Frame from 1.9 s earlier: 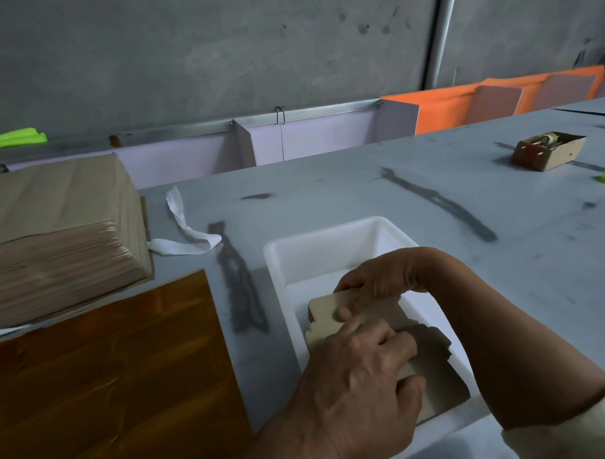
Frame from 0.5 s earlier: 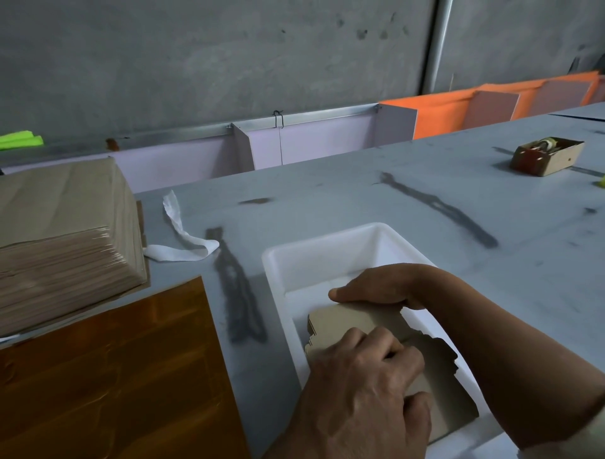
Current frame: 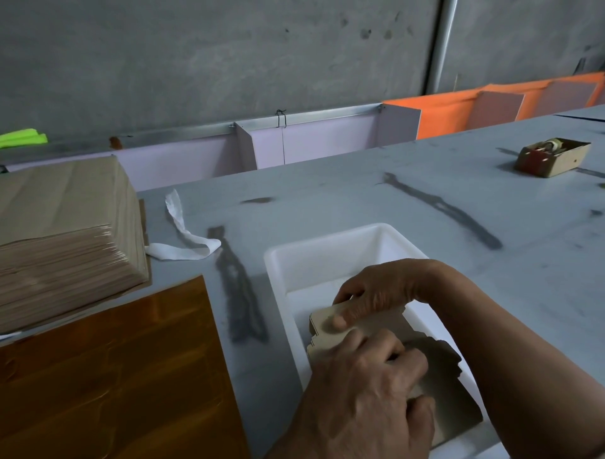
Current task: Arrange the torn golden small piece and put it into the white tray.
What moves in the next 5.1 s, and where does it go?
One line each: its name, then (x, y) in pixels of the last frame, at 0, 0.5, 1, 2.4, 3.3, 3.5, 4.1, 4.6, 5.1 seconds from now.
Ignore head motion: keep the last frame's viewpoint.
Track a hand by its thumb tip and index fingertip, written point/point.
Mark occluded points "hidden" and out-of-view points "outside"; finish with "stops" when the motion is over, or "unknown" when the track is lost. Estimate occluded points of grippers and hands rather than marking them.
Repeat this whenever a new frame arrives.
left hand: (439, 409)/(429, 381) (437, 395)/(430, 355) (420, 377)/(413, 359) (328, 337)/(322, 298) (332, 333)/(319, 325) (327, 341)/(320, 324) (328, 337)/(321, 320) (322, 333)/(317, 330) (329, 336)/(318, 332)
right hand: (328, 324)/(333, 314) (330, 327)/(335, 317) (334, 295)/(341, 299) (361, 285)/(364, 293) (354, 292)/(350, 298) (355, 287)/(349, 299) (349, 294)/(350, 300) (345, 303)/(353, 304) (342, 305)/(347, 303)

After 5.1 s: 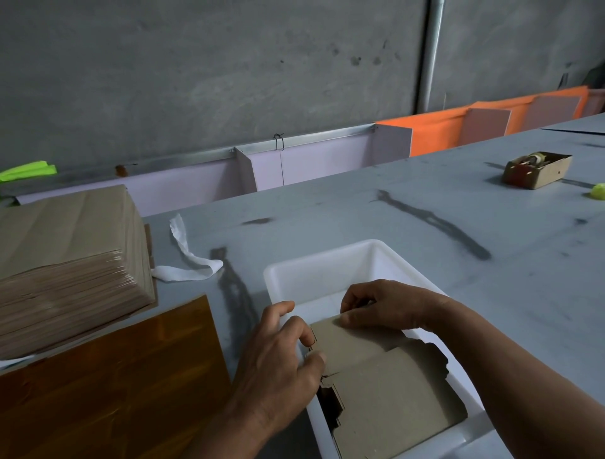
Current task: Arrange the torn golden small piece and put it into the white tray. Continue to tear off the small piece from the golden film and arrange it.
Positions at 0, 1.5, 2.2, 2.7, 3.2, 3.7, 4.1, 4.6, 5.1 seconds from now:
stack of tan die-cut cards: (355, 342) (367, 332) (362, 333) (353, 334) stops
left hand: (324, 346)/(314, 343) (341, 332)/(356, 346) (330, 330)/(348, 342) (275, 334)/(293, 347) (158, 392)/(169, 393) (72, 423)/(66, 403) (73, 433)/(64, 414) (73, 433)/(64, 419) (31, 424)/outside
right hand: (337, 317)/(341, 315) (360, 272)/(363, 312) (359, 273)/(363, 309) (363, 257)/(360, 291) (377, 220)/(370, 245) (158, 242)/(183, 265) (121, 380)/(133, 361) (181, 368)/(207, 354) (182, 367)/(210, 356)

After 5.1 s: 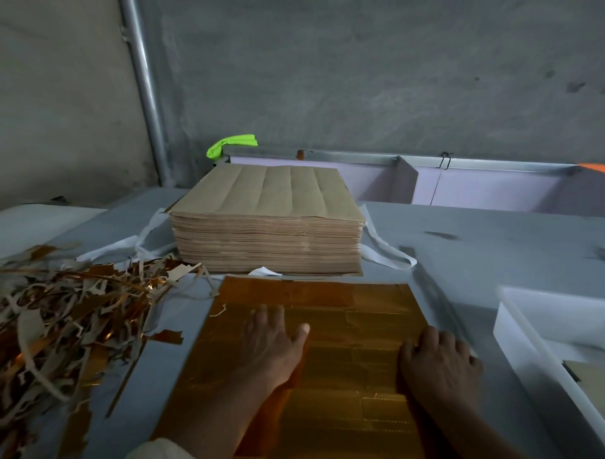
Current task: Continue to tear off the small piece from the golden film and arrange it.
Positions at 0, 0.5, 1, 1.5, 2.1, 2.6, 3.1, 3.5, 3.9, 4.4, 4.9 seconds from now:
large golden foil sheet: (307, 362) (307, 362) (307, 362) (307, 362) (299, 352) (299, 351) (297, 344) (297, 337) (298, 333) (296, 327) (299, 340)
left hand: (306, 322)/(279, 298) (248, 314)/(216, 297) (371, 331)/(341, 298) (373, 338)/(344, 307) (372, 338)/(344, 307) (373, 338)/(345, 309) (421, 308)/(401, 317) (412, 307)/(414, 318) (410, 311)/(410, 318) (401, 305)/(407, 317) (411, 302)/(411, 315)
right hand: (408, 336)/(422, 338) (406, 335)/(421, 337) (406, 334)/(432, 328) (410, 332)/(429, 329) (415, 332)/(427, 324) (420, 330)/(425, 320) (416, 333)/(416, 317) (412, 333)/(409, 321) (418, 323)/(418, 320) (422, 284)/(406, 277) (414, 267)/(403, 290)

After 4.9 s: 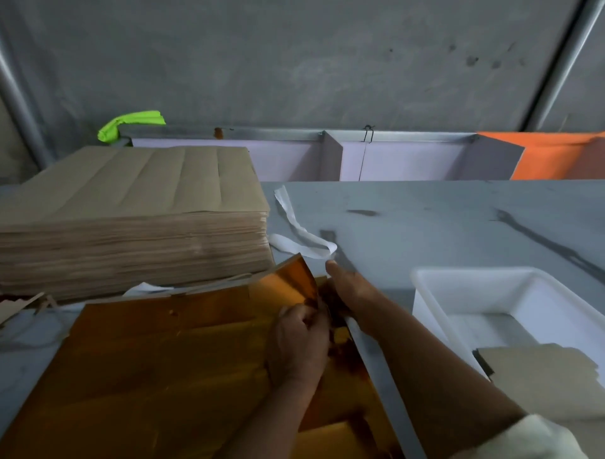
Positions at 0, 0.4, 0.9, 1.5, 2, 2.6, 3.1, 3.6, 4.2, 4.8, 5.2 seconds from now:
large golden foil sheet: (189, 377) (183, 391) (186, 406) (186, 417) (188, 409) (204, 373) (201, 369) (200, 363) stops
left hand: (323, 303)/(324, 320) (312, 308)/(312, 318) (296, 304)/(299, 312) (276, 301)/(284, 299) (265, 301)/(275, 300) (277, 290)/(245, 268) (294, 325)/(244, 279) (294, 326)/(244, 279) (291, 318)/(247, 273) (242, 300)/(256, 318) (257, 292)/(246, 292)
right hand: (327, 259)/(318, 287) (332, 272)/(320, 301) (329, 297)/(324, 328) (332, 311)/(327, 359) (327, 290)/(320, 326) (311, 277)/(313, 292) (314, 294)/(320, 298) (319, 294)/(322, 299) (315, 289)/(315, 294) (313, 289)/(316, 295) (313, 280)/(312, 286)

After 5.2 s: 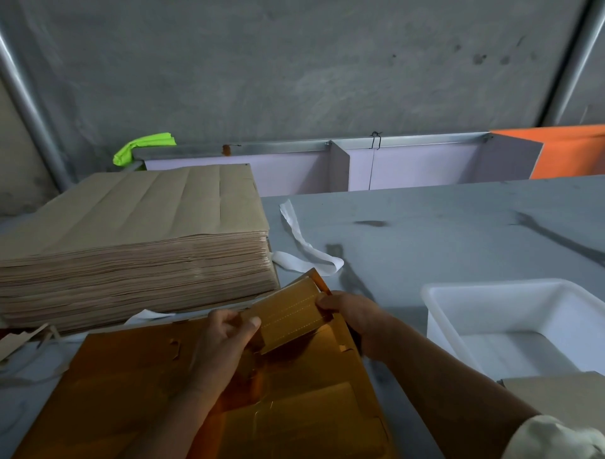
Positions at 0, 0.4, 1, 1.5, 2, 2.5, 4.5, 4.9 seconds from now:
large golden foil sheet: (199, 393) (198, 393) (198, 393) (193, 391) (201, 366) (194, 374) (196, 416) (196, 416)
small golden die-cut piece: (284, 315) (282, 322) (274, 324) (286, 268) (385, 281) (406, 316) stops
narrow golden edge strip: hidden hidden hidden hidden hidden hidden (339, 331) (352, 329)
left hand: (258, 317)/(247, 316) (245, 327)/(249, 339) (232, 328)/(234, 340) (253, 289)/(259, 291) (355, 275)/(354, 288) (299, 293)/(262, 276) unknown
right hand: (317, 301)/(316, 307) (316, 297)/(318, 316) (330, 299)/(324, 313) (325, 287)/(315, 302) (320, 309)/(322, 320) (327, 278)/(313, 301) (342, 340)/(341, 337) (357, 343)/(354, 344)

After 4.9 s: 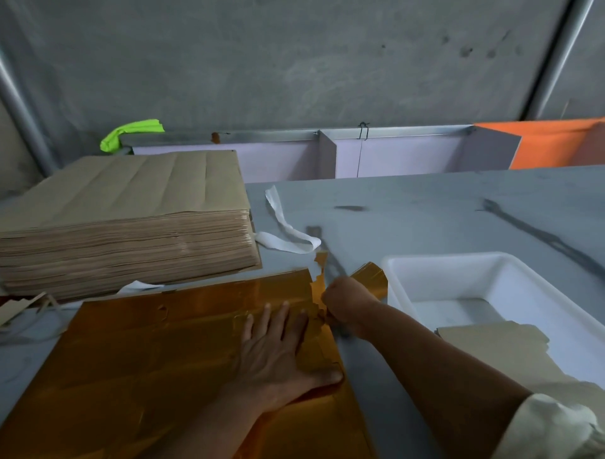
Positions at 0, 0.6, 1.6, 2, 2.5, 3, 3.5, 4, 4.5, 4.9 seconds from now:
large golden foil sheet: (184, 374) (184, 374) (184, 374) (184, 374) (180, 389) hidden hidden hidden hidden (177, 388)
narrow golden edge strip: (321, 295) (333, 303) (331, 358) (335, 356) (331, 343) hidden hidden hidden hidden (332, 423)
left hand: (342, 374)/(305, 304) (334, 363)/(305, 306) outside/(332, 369) outside/(333, 365) outside/(331, 369) unknown
right hand: (326, 306)/(323, 309) (335, 293)/(336, 289) (338, 367)/(333, 366) (338, 358)/(331, 358) (332, 347)/(325, 345) unknown

